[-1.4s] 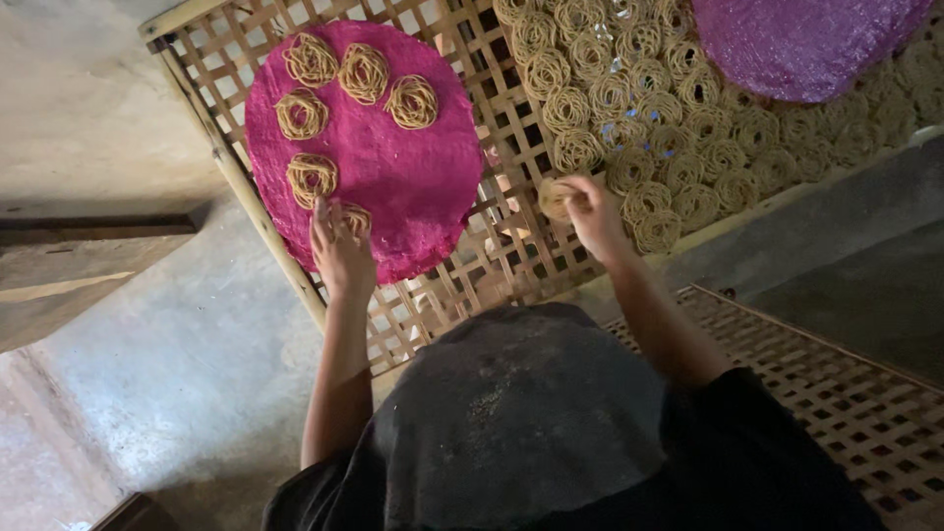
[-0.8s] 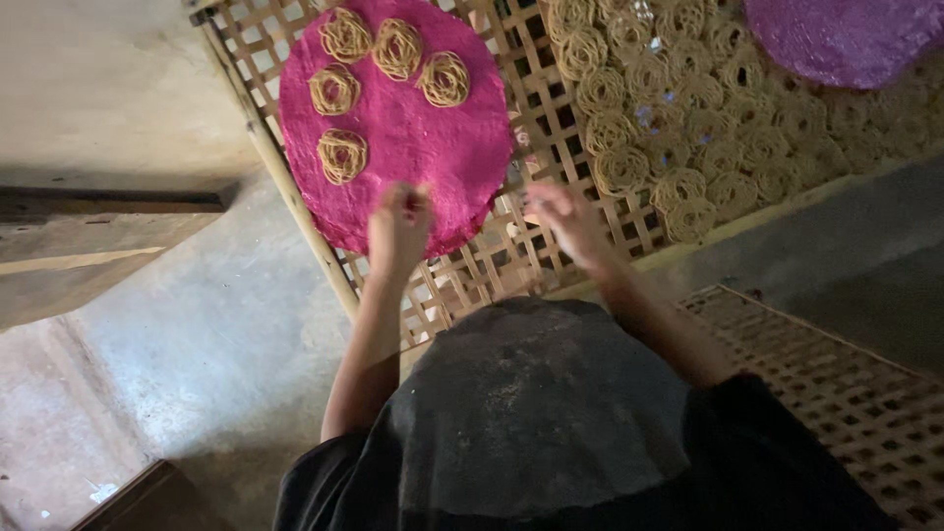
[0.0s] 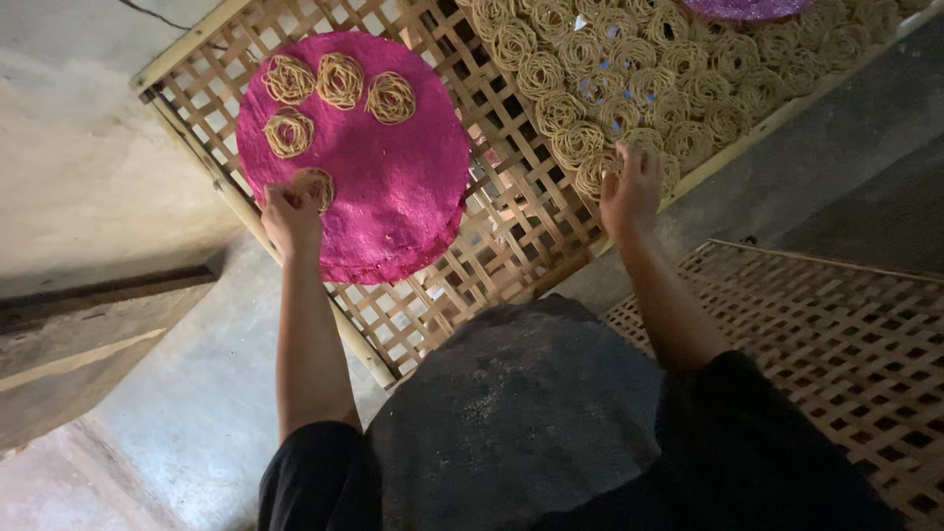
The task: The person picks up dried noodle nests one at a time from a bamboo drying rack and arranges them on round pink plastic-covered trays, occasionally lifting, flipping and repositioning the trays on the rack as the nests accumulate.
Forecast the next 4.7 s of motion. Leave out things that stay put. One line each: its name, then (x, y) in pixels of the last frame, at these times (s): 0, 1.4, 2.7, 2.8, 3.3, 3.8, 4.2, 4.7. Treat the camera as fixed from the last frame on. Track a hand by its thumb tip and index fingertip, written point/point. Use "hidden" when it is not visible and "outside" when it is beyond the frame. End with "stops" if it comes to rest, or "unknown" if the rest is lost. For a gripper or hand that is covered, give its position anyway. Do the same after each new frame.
dried noodle nest: (391, 97) (390, 103) outside stops
dried noodle nest: (339, 80) (339, 80) (377, 33) (379, 8) outside stops
dried noodle nest: (289, 80) (289, 80) (289, 80) (289, 80) (294, 85) (349, 40) outside outside
dried noodle nest: (289, 133) (289, 133) (289, 133) (289, 133) (289, 133) (289, 133) (297, 140) (356, 92)
left hand: (305, 190)/(290, 193) (431, 232)/(417, 211) (370, 49)/(371, 50) (350, 58)/(345, 59) (300, 103)/(270, 110) (370, 57)/(329, 41) (308, 162)/(283, 154) (360, 103)/(338, 97)
right hand: (608, 174)/(618, 147) (401, 128)/(398, 114) (382, 29)/(385, 51) (386, 8)/(382, 11) outside (376, 41)/(373, 40) outside (363, 91)/(361, 94)

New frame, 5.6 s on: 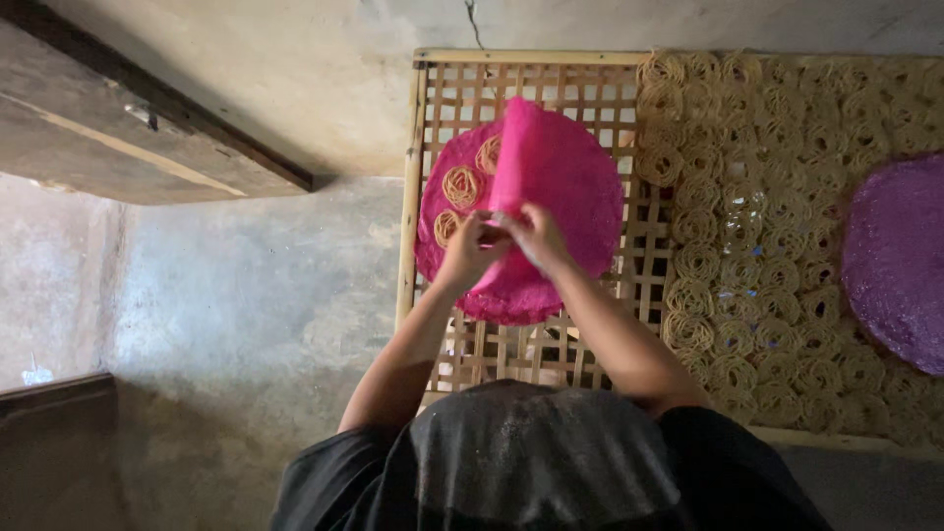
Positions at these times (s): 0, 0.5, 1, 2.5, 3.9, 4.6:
round pink plastic sheet: (543, 199) (841, 195) outside outside stops
dried noodle nest: hidden (544, 147) (539, 147) (647, 203) hidden hidden
dried noodle nest: hidden (578, 190) (578, 190) (612, 241) (647, 237) hidden
dried noodle nest: hidden (575, 244) (575, 244) hidden (648, 271) (650, 271)
dried noodle nest: hidden (530, 196) (530, 196) (530, 196) (531, 198) (638, 307)
left hand: (496, 242)/(493, 225) (481, 230)/(476, 208) (531, 146)/(518, 121) (620, 247)/(620, 237) (528, 189)/(517, 173) (528, 286)/(533, 257)
right hand: (502, 216)/(509, 214) (943, 237)/outside outside (627, 231)/(618, 230) (654, 266)/(677, 246) (646, 310)/(656, 298)

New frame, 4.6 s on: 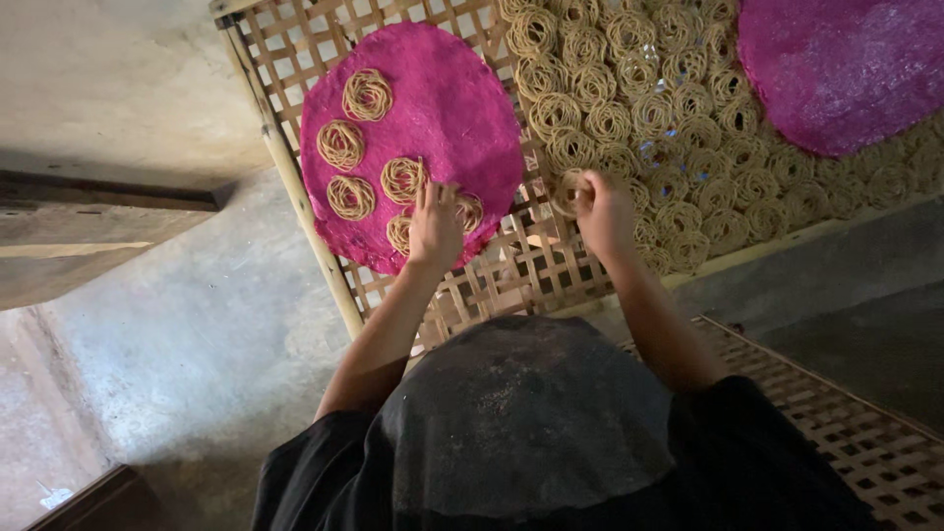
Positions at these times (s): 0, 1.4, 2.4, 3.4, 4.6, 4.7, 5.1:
round pink plastic sheet: (411, 148) (411, 148) (411, 148) (411, 148) (427, 169) stops
dried noodle nest: (463, 212) (587, 222) (587, 222) hidden hidden hidden hidden
dried noodle nest: (403, 180) (557, 264) (595, 251) (595, 251) hidden hidden hidden
dried noodle nest: (404, 233) (404, 233) (471, 244) (591, 291) hidden hidden hidden
dried noodle nest: (341, 143) (341, 143) (341, 143) (341, 143) (459, 78) (478, 15) outside
left hand: (460, 217)/(452, 186) (487, 272)/(481, 237) (508, 296)/(508, 283) (343, 213)/(332, 193) (336, 192)/(339, 177) (334, 185)/(336, 178) (346, 151)/(327, 140)
right hand: (581, 191)/(586, 175) (555, 258)/(541, 259) (554, 284)/(551, 271) (608, 288)/(613, 287) (470, 57)/(465, 50) outside outside

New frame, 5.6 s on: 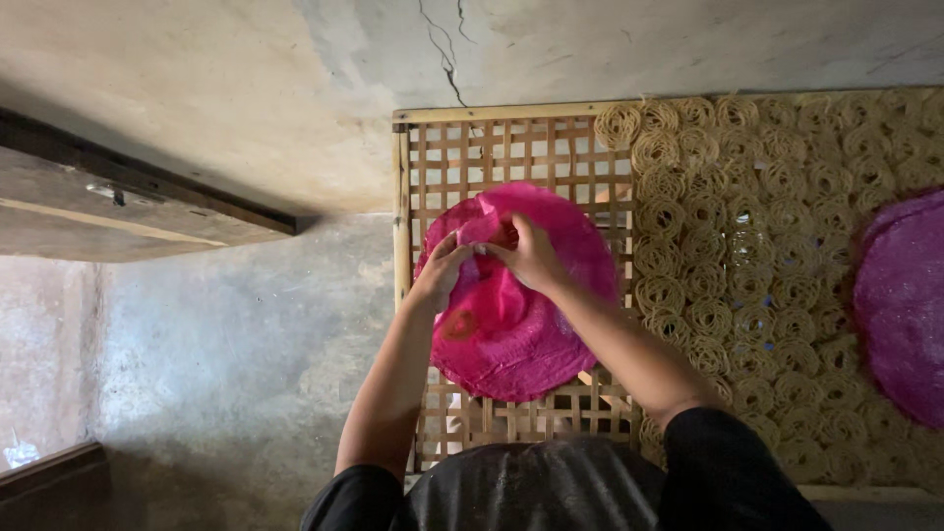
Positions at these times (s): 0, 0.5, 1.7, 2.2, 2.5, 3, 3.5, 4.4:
round pink plastic sheet: (513, 295) (508, 291) (508, 281) (451, 272) (288, 318) (332, 396) (364, 355) (327, 262)
dried noodle nest: (503, 233) (598, 169) (616, 155) stops
dried noodle nest: (460, 324) (460, 324) (612, 189) stops
dried noodle nest: hidden hidden hidden hidden (538, 271) (537, 271) (580, 242) (617, 259)
dried noodle nest: hidden hidden hidden hidden hidden hidden (567, 279) (507, 288)
left hand: (470, 245)/(478, 232) (413, 285)/(406, 272) (421, 309)/(406, 286) (370, 297)/(368, 294) (196, 357)/(176, 346) (427, 328)/(418, 308) (427, 282)/(418, 271) (414, 272)/(432, 275)
right hand: (482, 243)/(491, 236) (607, 163)/(603, 148) (615, 188)/(614, 161) (578, 250)/(599, 233) (546, 270)/(553, 251) (540, 246)/(542, 228) (595, 212)/(588, 195) (497, 280)/(505, 270)

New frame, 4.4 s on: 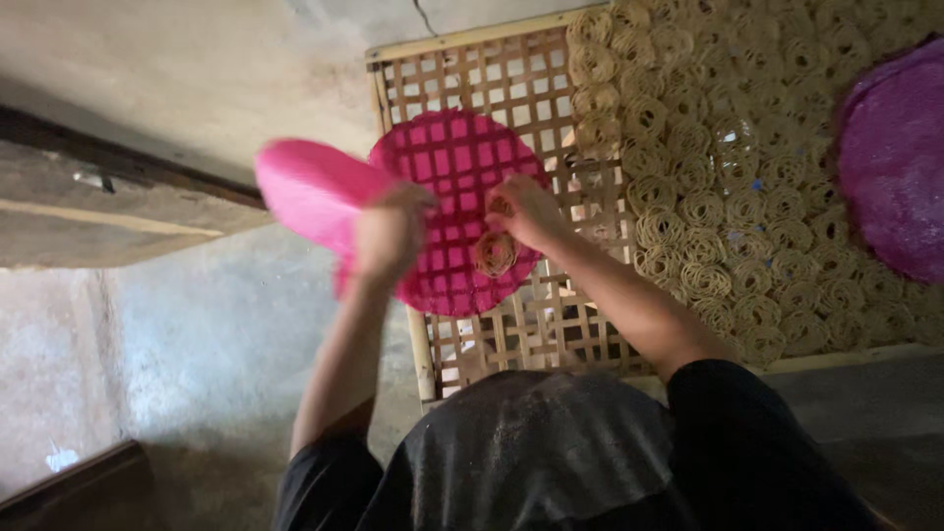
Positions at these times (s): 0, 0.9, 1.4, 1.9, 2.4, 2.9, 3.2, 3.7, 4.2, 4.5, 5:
round pink plastic sheet: (322, 199) (381, 301) (398, 313) (375, 322) (337, 336) (391, 175) (651, 170) (895, 151) (912, 146) outside outside
thin round pink plastic sheet: (460, 211) (460, 211) (460, 211) (460, 211) (460, 211) (439, 216) (703, 192) (930, 157) (934, 153) outside outside
stack of purple-pink round sheets: (900, 162) (900, 162) (900, 162) (900, 162) (900, 162) (900, 162) (900, 162) (900, 162) (922, 149) outside outside
dried noodle nest: (500, 211) (590, 174) (602, 181) (602, 181) (602, 181) hidden hidden hidden hidden hidden hidden
dried noodle nest: (494, 254) (492, 278) (524, 275) (601, 202) (600, 173) hidden hidden hidden hidden hidden hidden
left hand: (407, 204)/(425, 206) (493, 280)/(482, 267) (518, 290)/(511, 269) (485, 304)/(466, 271) (284, 322)/(292, 320) (464, 245)/(461, 215) (616, 311)/(632, 269) (643, 357)/(639, 331) (653, 359)/(647, 332) (698, 321)/(698, 295) outside
right hand: (490, 212)/(497, 201) (610, 160)/(614, 150) (536, 248)/(526, 256) (620, 198)/(619, 192) (552, 184)/(566, 156) (473, 224)/(484, 180) (793, 128)/(796, 131) outside outside outside outside

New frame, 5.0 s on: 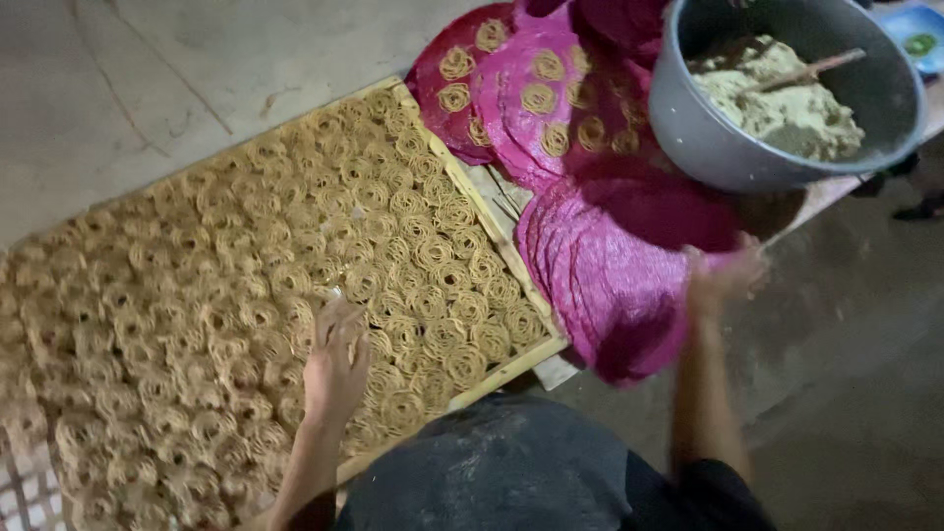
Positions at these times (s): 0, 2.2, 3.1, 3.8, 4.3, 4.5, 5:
stack of pink sheets with noodle nests: (561, 103) outside outside outside stops
dried noodle nest: hidden hidden (13, 457) (74, 390) outside outside outside
dried noodle nest: hidden hidden outside (14, 459) (21, 469) (23, 469) outside
left hand: (365, 337)/(359, 309) outside outside outside (3, 468)/(7, 468) (11, 457)/(24, 468) outside
right hand: (684, 244)/(726, 230) outside outside (48, 378)/(55, 380) outside outside outside

